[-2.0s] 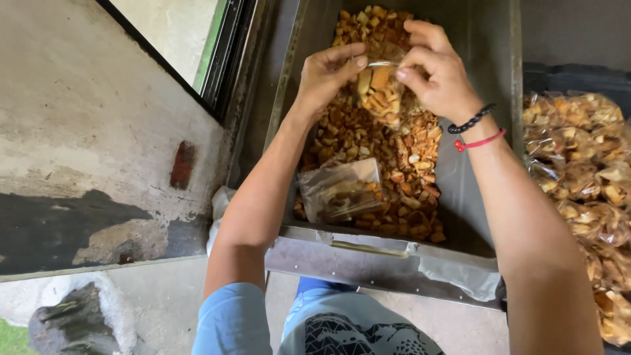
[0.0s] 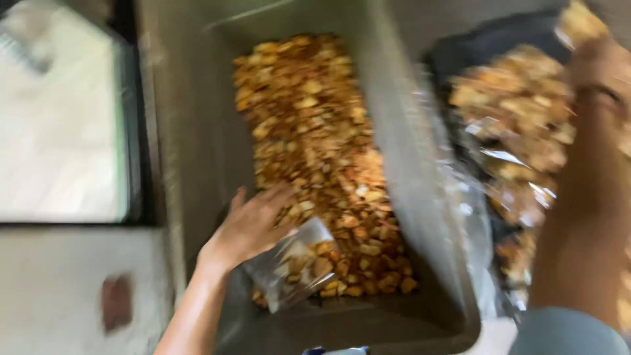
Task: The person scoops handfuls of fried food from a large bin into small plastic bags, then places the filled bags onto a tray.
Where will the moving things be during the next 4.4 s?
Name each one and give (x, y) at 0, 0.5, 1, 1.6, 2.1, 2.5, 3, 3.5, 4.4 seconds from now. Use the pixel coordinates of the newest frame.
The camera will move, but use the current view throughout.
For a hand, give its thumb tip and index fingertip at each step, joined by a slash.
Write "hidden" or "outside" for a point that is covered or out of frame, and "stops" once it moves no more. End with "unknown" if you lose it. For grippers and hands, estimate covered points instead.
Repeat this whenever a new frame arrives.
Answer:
small clear plastic bag: hidden hidden (279, 206) (270, 220) (272, 233) (267, 208) (207, 164) (214, 197) (237, 175)
left hand: (292, 230)/(287, 188) (312, 247)/(306, 236) (267, 220)/(267, 205) (244, 208)/(243, 187) (254, 218)/(258, 209) (234, 207)/(234, 200) (170, 186)/(168, 181) (190, 210)/(183, 204) (214, 206)/(211, 201)

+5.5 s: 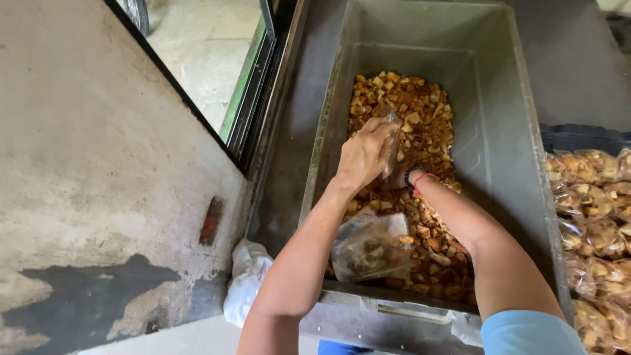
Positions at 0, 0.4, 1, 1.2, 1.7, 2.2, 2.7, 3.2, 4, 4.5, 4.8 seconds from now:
small clear plastic bag: (389, 141) (392, 147) (391, 144) (395, 147) (407, 175) (408, 176) (416, 180) (411, 172) (397, 160) (427, 184) (420, 188)
handful of fried food: hidden hidden hidden (433, 237) (443, 160) (439, 185) hidden hidden hidden hidden hidden
handful of fried food: hidden hidden hidden hidden hidden hidden hidden hidden (422, 174) (452, 189) (436, 166)
left hand: (388, 140)/(396, 125) (392, 145)/(400, 132) (393, 143)/(395, 135) (408, 154)/(385, 131) (423, 179)/(417, 158) (420, 184)/(413, 169) (420, 182)/(419, 160) (412, 160)/(407, 135) (400, 168)/(394, 136) (437, 189)/(435, 175) (421, 190)/(419, 180)
right hand: (375, 180)/(381, 169) (410, 201)/(411, 180) (444, 259)/(428, 233) (442, 255)/(422, 239) (437, 177)/(432, 157) (419, 170)/(421, 160) (420, 160)/(412, 152) (426, 252)/(423, 212) (416, 197)/(412, 181) (430, 164)/(436, 158) (430, 141)/(428, 142)

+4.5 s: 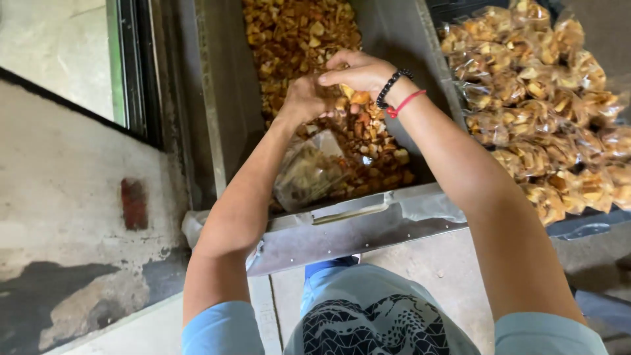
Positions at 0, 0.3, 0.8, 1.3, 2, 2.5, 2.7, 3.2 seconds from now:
small clear plastic bag: (330, 101) (328, 108) (305, 86) (333, 75) (263, 40) (286, 40) (306, 50) (310, 59)
handful of fried food: (352, 97) (330, 80) hidden hidden hidden hidden hidden hidden
handful of fried food: hidden hidden hidden hidden (351, 160) (336, 7) outside hidden
left hand: (339, 102)/(336, 90) (328, 109)/(325, 101) (308, 67)/(286, 37) (346, 97)/(326, 48) (282, 60)/(230, 29) (297, 72)/(245, 24) (316, 82)/(270, 32) (322, 89)/(296, 46)
right hand: (323, 79)/(329, 72) (314, 56)/(315, 59) (307, 87)/(312, 79) (359, 42)/(352, 46) (361, 158)/(353, 160) (337, 20)/(328, 12) (317, 6)/outside (318, 45)/(312, 21)

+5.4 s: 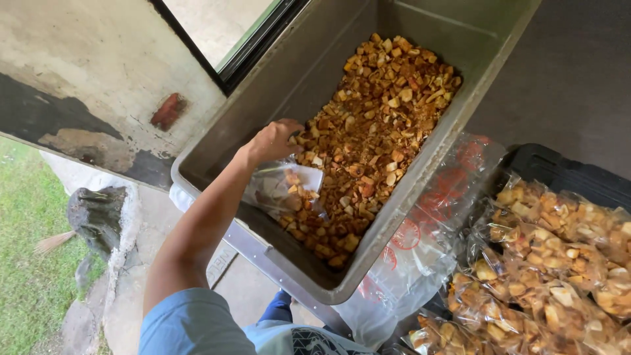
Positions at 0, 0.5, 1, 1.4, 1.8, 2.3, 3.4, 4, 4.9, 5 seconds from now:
small clear plastic bag: hidden hidden hidden hidden hidden hidden hidden (315, 87) (321, 65) (322, 61)
left hand: (299, 149)/(301, 125) (315, 132)/(320, 104) (335, 164)/(351, 151) (317, 179)/(322, 160) (313, 173)/(322, 159) (309, 167)/(322, 152) (313, 147)/(316, 145) (291, 62)/(320, 73) (320, 73)/(320, 78) (319, 79)/(319, 83)

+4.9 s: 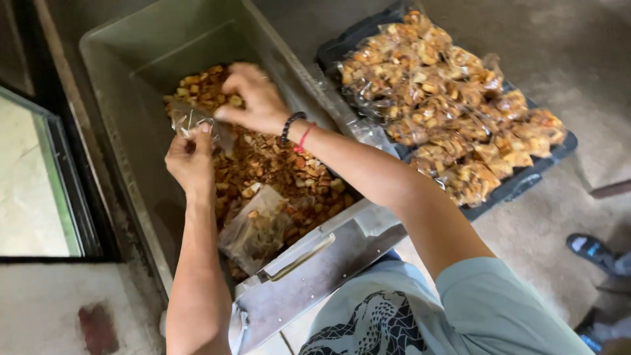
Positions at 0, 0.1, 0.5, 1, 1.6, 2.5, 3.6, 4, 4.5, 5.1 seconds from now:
small clear plastic bag: (197, 123) (194, 121) (200, 133) (189, 145) (199, 134) (215, 153) (218, 150) (219, 151) (222, 146) (222, 152)
stack of empty plastic bags: (256, 229) (256, 229) (256, 229) (256, 229) (266, 228) (246, 245) stops
handful of fried food: hidden hidden hidden hidden (244, 207) (252, 147) hidden hidden hidden hidden
handful of fried food: hidden hidden hidden hidden hidden hidden hidden hidden (326, 195) (264, 137)
left hand: (203, 129)/(206, 133) (209, 129)/(212, 134) (192, 149)/(189, 141) (190, 151)/(189, 137) (184, 142)/(175, 129) (247, 160)/(228, 136) (216, 158)/(208, 143) (218, 160)/(199, 139) (224, 163)/(217, 140) (229, 163)/(226, 142)
right hand: (223, 117)/(232, 94) (216, 144)/(220, 130) (223, 114)/(221, 113) (258, 152)/(261, 128) (254, 219)/(241, 199) (226, 132)/(234, 137) (294, 184)/(296, 177) (308, 201)/(311, 187) (345, 196)/(329, 194) (261, 151)/(257, 146)

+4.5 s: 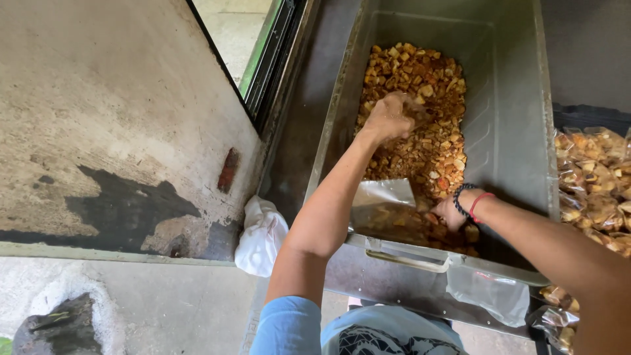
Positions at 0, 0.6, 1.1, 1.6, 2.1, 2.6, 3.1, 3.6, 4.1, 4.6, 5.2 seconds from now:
small clear plastic bag: (412, 113) (411, 119) (417, 133) (441, 125) (463, 107) (422, 61) (412, 62) (424, 78) (441, 107) (437, 109) (599, 114)
handful of fried food: (436, 217) (459, 135) (421, 126) hidden hidden hidden hidden hidden hidden hidden hidden
handful of fried food: hidden hidden hidden hidden hidden hidden (426, 172) (457, 122) (446, 99) hidden hidden
left hand: (403, 128)/(411, 106) (411, 131)/(419, 114) (417, 146)/(418, 131) (414, 82)/(406, 49) (451, 141)/(449, 90) (433, 94)/(417, 69) (427, 93)/(399, 57) (428, 111)/(404, 59) (441, 133)/(436, 92) (419, 92)/(425, 85) (396, 111)/(388, 90)
right hand: (456, 232)/(437, 218) (446, 143)/(444, 137) (424, 141)/(419, 119) (461, 89)/(455, 90) (500, 82)/(494, 81) (427, 174)/(423, 155) (428, 181)/(422, 176) (458, 119)/(460, 111) (477, 87)/(475, 78) (452, 85)/(449, 87) outside/(626, 95)

